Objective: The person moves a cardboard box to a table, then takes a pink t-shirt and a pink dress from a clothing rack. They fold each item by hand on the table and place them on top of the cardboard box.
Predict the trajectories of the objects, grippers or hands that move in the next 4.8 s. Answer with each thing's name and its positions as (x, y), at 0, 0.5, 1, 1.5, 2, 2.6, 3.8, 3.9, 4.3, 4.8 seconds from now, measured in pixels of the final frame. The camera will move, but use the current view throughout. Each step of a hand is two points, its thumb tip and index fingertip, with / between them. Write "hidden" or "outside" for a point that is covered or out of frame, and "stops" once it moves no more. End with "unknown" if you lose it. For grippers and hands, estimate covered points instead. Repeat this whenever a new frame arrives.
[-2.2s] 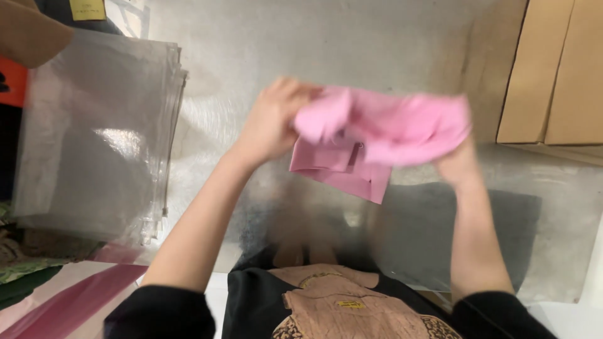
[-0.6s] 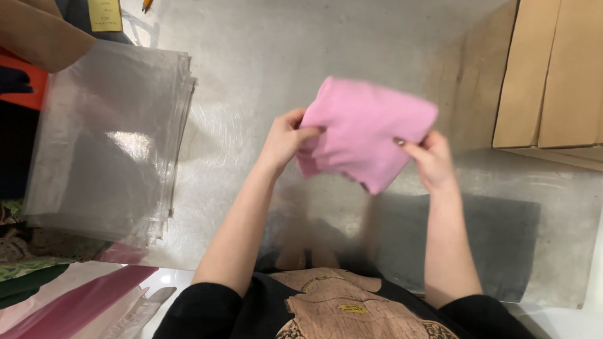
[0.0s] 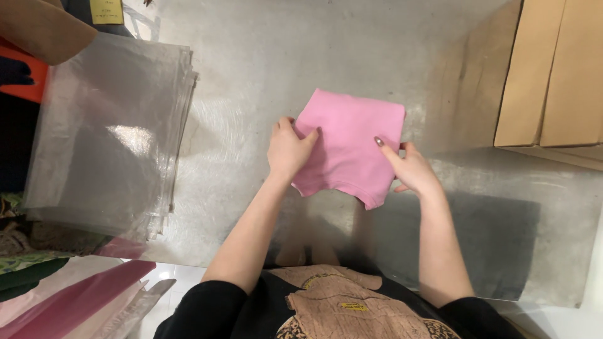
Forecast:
pink t-shirt: (349, 147) (349, 141) (348, 139) (351, 132) (358, 128) (376, 85) (484, 3) (486, 2) outside (453, 24)
left hand: (316, 135)/(293, 125) (320, 136)/(304, 131) (308, 141)/(280, 140) (324, 120)/(308, 134) (320, 128)/(298, 129) (352, 87)/(339, 86) (395, 41)/(389, 28) (381, 44)/(379, 35) (315, 104)/(315, 91) (269, 147)/(254, 125)
right hand: (378, 142)/(396, 146) (370, 138)/(378, 134) (388, 135)/(421, 123) (360, 123)/(380, 111) (390, 141)/(417, 131) (400, 105)/(400, 107) (467, 33)/outside (467, 29)/outside (446, 20)/outside (328, 131)/(331, 104)

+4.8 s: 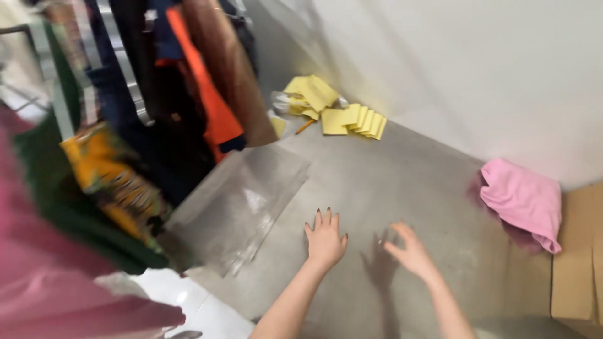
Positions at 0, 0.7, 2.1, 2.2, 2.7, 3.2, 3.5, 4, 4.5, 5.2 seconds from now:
pink long-sleeved top with white lace trim: (47, 273) (47, 273) (30, 251) (29, 248) (147, 321) outside (177, 329) (125, 321) (90, 330) (89, 323)
silver wire hanger: hidden hidden outside outside (157, 188) (227, 216) (221, 226) (210, 197) (90, 127) (57, 141)
left hand: (344, 236)/(337, 218) (254, 323)/(238, 311) outside outside outside (19, 282)/(26, 282) outside outside/(1, 293) (34, 267)/(10, 293) outside/(7, 282)
right hand: (386, 245)/(392, 226) (271, 331)/(265, 307) outside outside (83, 294)/(81, 315) (163, 287)/(160, 302) (136, 275)/(155, 296) (81, 252)/(103, 278) outside outside

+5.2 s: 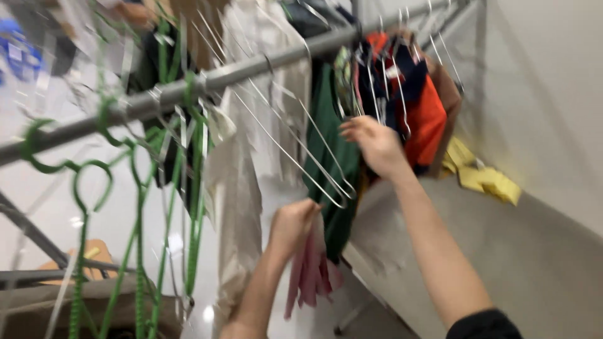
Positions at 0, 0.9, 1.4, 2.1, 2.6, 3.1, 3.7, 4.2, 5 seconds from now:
pink long-sleeved top with white lace trim: (311, 268) (312, 295) (364, 332) outside outside outside outside outside outside
left hand: (317, 210)/(315, 214) (322, 234)/(317, 237) (306, 270)/(304, 283) outside outside outside outside outside outside
right hand: (356, 129)/(347, 131) (352, 306)/(351, 302) (450, 333)/(448, 335) outside outside outside outside outside outside

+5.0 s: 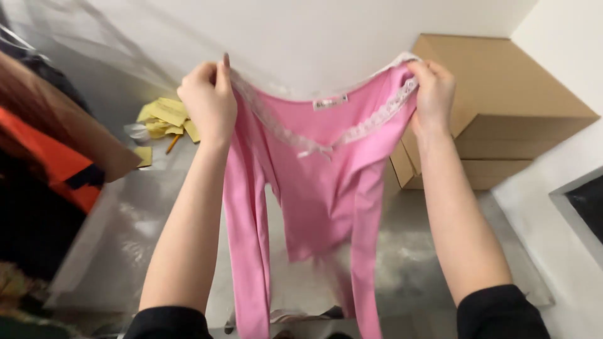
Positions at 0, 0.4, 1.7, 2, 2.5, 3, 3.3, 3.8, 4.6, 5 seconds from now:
pink long-sleeved top with white lace trim: (316, 184) (292, 175) (293, 187) (299, 148) (294, 187) (297, 188) (297, 192) (293, 191) (306, 198) (310, 180)
left hand: (225, 65)/(227, 92) (244, 139)/(247, 153) (268, 185)/(268, 189) (268, 138)/(269, 138) (256, 205)/(240, 213) (279, 202)/(272, 198) (263, 211)/(254, 208) (295, 204)/(262, 208) (294, 182)/(291, 194) (284, 176)/(290, 182)
right hand: (406, 76)/(409, 87) (341, 141)/(343, 142) (316, 181)/(320, 175) (329, 148)/(330, 130) (327, 201)/(338, 198) (313, 212)/(317, 201) (328, 217)/(329, 211) (305, 174)/(311, 161) (313, 189)/(311, 187) (330, 189)/(329, 188)

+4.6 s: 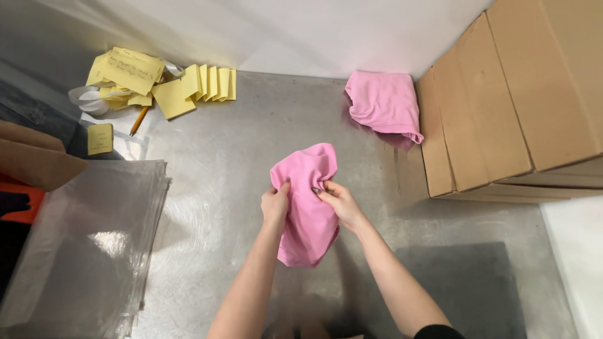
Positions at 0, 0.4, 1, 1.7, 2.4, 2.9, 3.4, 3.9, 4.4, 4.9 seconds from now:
pink long-sleeved top with white lace trim: (306, 202) (313, 182) (301, 203) (301, 208) (300, 200) (298, 197) (308, 200) (334, 180) (405, 81) (384, 84)
left hand: (291, 181)/(287, 190) (279, 172)/(287, 177) (280, 203)/(254, 217) (274, 204)/(253, 213) (290, 214)/(286, 207) (284, 219)/(270, 230) (304, 209)/(289, 208) (322, 185)/(314, 174) (384, 73)/(370, 51) (348, 120)/(336, 100)
right hand: (316, 191)/(313, 187) (338, 198)/(337, 196) (323, 186)/(341, 167) (329, 192)/(341, 181) (322, 210)/(323, 211) (299, 172)/(310, 147) (317, 183)/(315, 180) (353, 170)/(352, 168) (426, 82)/(430, 90) (374, 95)/(411, 75)

